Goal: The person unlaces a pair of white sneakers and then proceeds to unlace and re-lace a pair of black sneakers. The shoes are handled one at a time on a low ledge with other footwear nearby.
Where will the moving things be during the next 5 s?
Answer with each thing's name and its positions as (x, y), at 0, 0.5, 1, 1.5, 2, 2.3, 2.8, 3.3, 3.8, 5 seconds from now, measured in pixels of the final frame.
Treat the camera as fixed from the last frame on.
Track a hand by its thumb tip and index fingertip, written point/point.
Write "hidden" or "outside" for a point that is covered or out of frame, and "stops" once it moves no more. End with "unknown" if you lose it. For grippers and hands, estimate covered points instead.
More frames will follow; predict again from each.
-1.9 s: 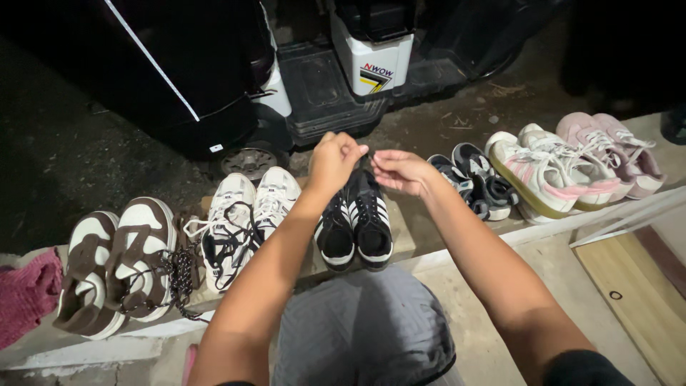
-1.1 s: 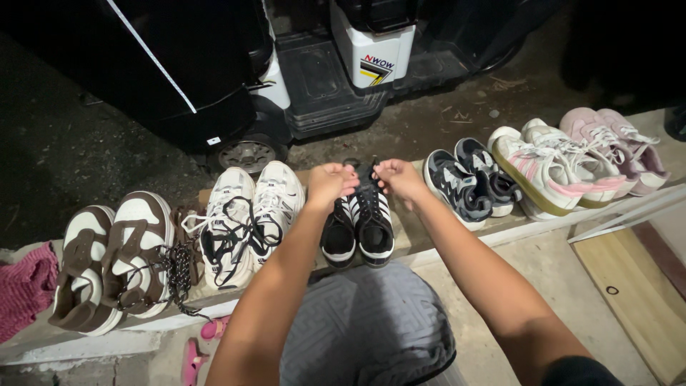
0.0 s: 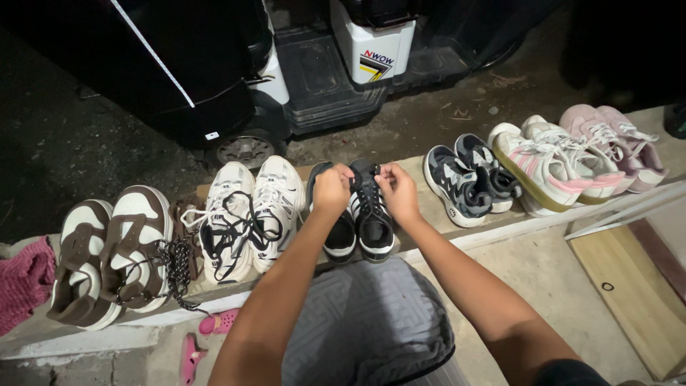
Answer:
left hand: (344, 177)/(350, 176) (349, 179)/(352, 177) (371, 190)/(356, 185) (358, 185)/(354, 183) (361, 193)/(356, 185) (355, 183)/(358, 177) (359, 183)/(364, 180) (357, 189)/(361, 184) (361, 183)/(362, 181) (368, 185)/(368, 180)
right hand: (377, 178)/(381, 174) (377, 182)/(382, 181) (371, 185)/(383, 184) (375, 184)/(377, 177) (377, 189)/(380, 182) (380, 184)/(377, 175) (378, 187)/(373, 182) (371, 189)/(370, 185) (371, 183)/(372, 181) (375, 184)/(376, 178)

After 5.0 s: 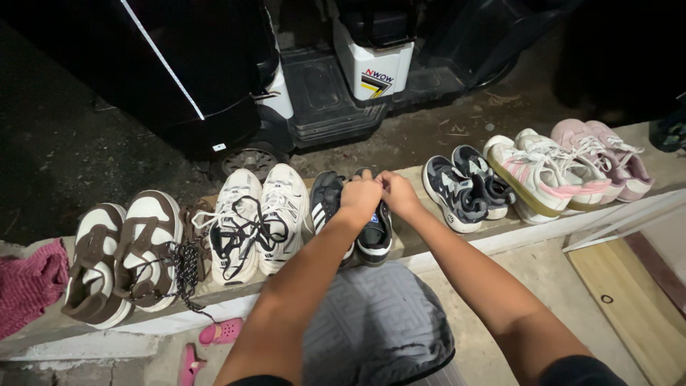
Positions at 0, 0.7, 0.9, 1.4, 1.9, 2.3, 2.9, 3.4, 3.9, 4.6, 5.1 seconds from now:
black sneaker with white stripes: (373, 218) (372, 216) (372, 217) (370, 220) (369, 223) (370, 225) (369, 228) stops
black shoelace: (381, 194) (378, 193) (373, 193) (371, 196) (369, 207) (369, 209) (375, 204) (375, 200) (375, 172) (381, 196) (371, 204)
left hand: (371, 192)/(371, 188) (371, 190)/(369, 186) (369, 188)/(368, 182) (371, 185)/(368, 181) (366, 191)/(368, 190) (365, 192)/(368, 192) (368, 193)/(368, 192) (375, 172)/(377, 171) (376, 100)/(383, 100) (376, 197)/(376, 197) (366, 190)/(369, 184)
right hand: (378, 191)/(378, 185) (374, 189)/(378, 184) (374, 188)/(375, 184) (372, 185)/(375, 182) (369, 193)/(378, 185) (368, 192)/(383, 185) (368, 209)/(381, 191) (367, 207)/(383, 189) (367, 208)/(376, 189) (386, 161)/(375, 173) (364, 179)/(356, 164)

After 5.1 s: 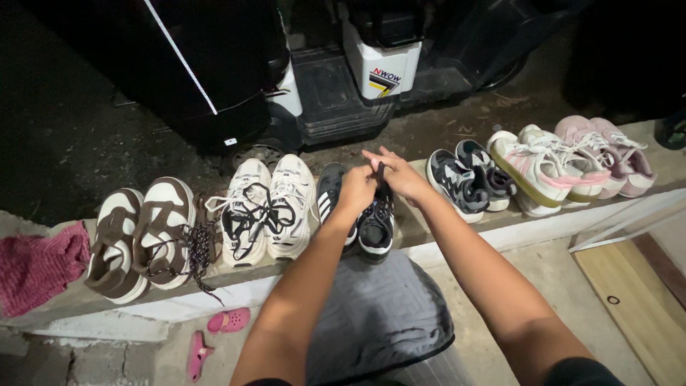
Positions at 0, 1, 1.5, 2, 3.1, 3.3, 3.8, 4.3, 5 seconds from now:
black shoelace: (379, 191) (381, 171) (376, 185) (379, 167) (387, 185) (376, 192) (374, 173) (356, 184) (369, 187)
left hand: (375, 177)/(378, 172) (380, 144)/(389, 142) (381, 164)/(388, 161) (376, 142)/(381, 136) (380, 172)/(398, 157) (362, 155)/(366, 142) (366, 145)/(360, 115) (352, 153)/(336, 118) (373, 162)/(371, 147)
right hand: (374, 167)/(366, 153) (369, 207)/(388, 161) (382, 194)/(382, 179) (419, 160)/(398, 151) (398, 162)/(388, 162) (409, 171)/(401, 167) (398, 176)/(398, 167) (362, 194)/(355, 183) (369, 173)/(375, 175)

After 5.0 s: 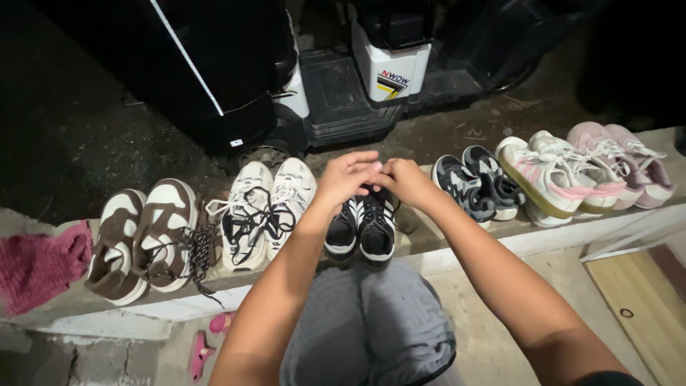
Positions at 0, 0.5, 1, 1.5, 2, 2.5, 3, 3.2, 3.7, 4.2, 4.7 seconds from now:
black shoelace: (372, 194) (374, 187) (377, 197) (375, 196) (375, 200) (378, 202) (381, 199) (381, 200) (377, 202) (386, 199) (424, 165)
left hand: (376, 170)/(373, 154) (347, 168)/(348, 162) (368, 189)/(368, 180) (369, 186)/(365, 174) (373, 192)/(366, 178) (378, 203)/(369, 178) (373, 200)/(367, 190) (374, 201)/(368, 197) (380, 205)/(367, 193) (374, 216)/(362, 181) (372, 212)/(366, 186)
right hand: (372, 180)/(378, 183) (404, 155)/(406, 149) (382, 202)/(382, 197) (375, 205)/(380, 195) (375, 205)/(379, 195) (376, 204)/(378, 197) (373, 203)/(375, 194) (374, 203)/(374, 194) (380, 203)/(381, 197) (408, 191)/(405, 196) (516, 122)/(506, 126)

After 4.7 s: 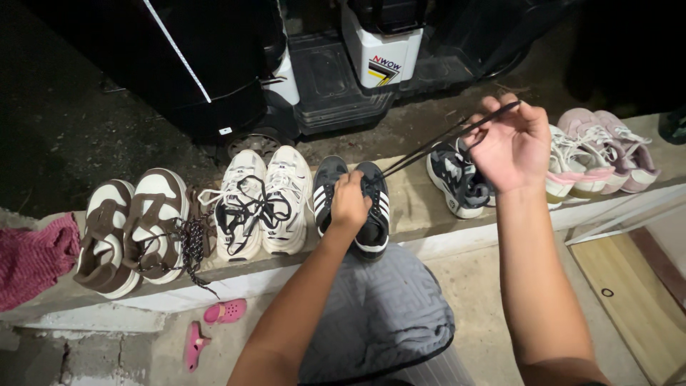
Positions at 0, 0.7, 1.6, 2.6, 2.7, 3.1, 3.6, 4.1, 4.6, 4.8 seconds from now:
black shoelace: (423, 150) (375, 180) (377, 187) (376, 186) (382, 183) (387, 179) (383, 180) (387, 179) (385, 179) (379, 183)
left hand: (368, 199)/(362, 172) (371, 163)/(369, 164) (344, 189)/(359, 182) (359, 138)/(356, 137) (372, 159)/(370, 164) (371, 186)/(372, 186) (371, 190)/(374, 188) (372, 187)/(372, 187) (372, 192)/(371, 191) (366, 196)/(367, 190)
right hand: (519, 105)/(508, 110) (389, 184)/(390, 168) (404, 145)/(402, 139) (405, 164)/(397, 167) (405, 169)/(399, 170) (387, 186)/(392, 184) (384, 189)/(388, 186) (383, 187)/(385, 189) (375, 195)/(382, 184) (375, 194)/(382, 182)

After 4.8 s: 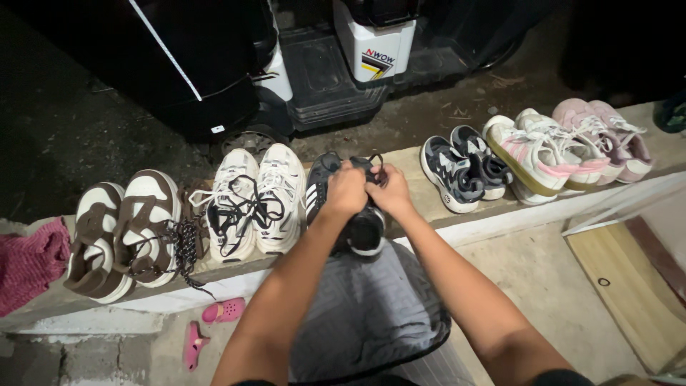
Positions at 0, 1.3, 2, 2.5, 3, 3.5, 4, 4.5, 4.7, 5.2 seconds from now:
black shoelace: (373, 175) (361, 194) (369, 195) (363, 192) (370, 186) (374, 187) (371, 180) (363, 187) (360, 184) (366, 180)
left hand: (360, 188)/(361, 182) (322, 142)/(324, 149) (356, 191)/(349, 191) (354, 176)/(348, 172) (360, 174)/(354, 169) (363, 176)/(357, 179) (329, 122)/(344, 125) (337, 127)/(317, 89) (347, 142)/(328, 108) (369, 167)/(368, 161)
right hand: (369, 186)/(376, 174) (372, 185)/(376, 179) (380, 188)/(382, 183) (365, 193)/(374, 182) (402, 164)/(391, 174) (415, 173)/(416, 174) (430, 147)/(431, 138) (398, 157)/(400, 141) (384, 168)/(389, 157) (372, 169)/(369, 172)

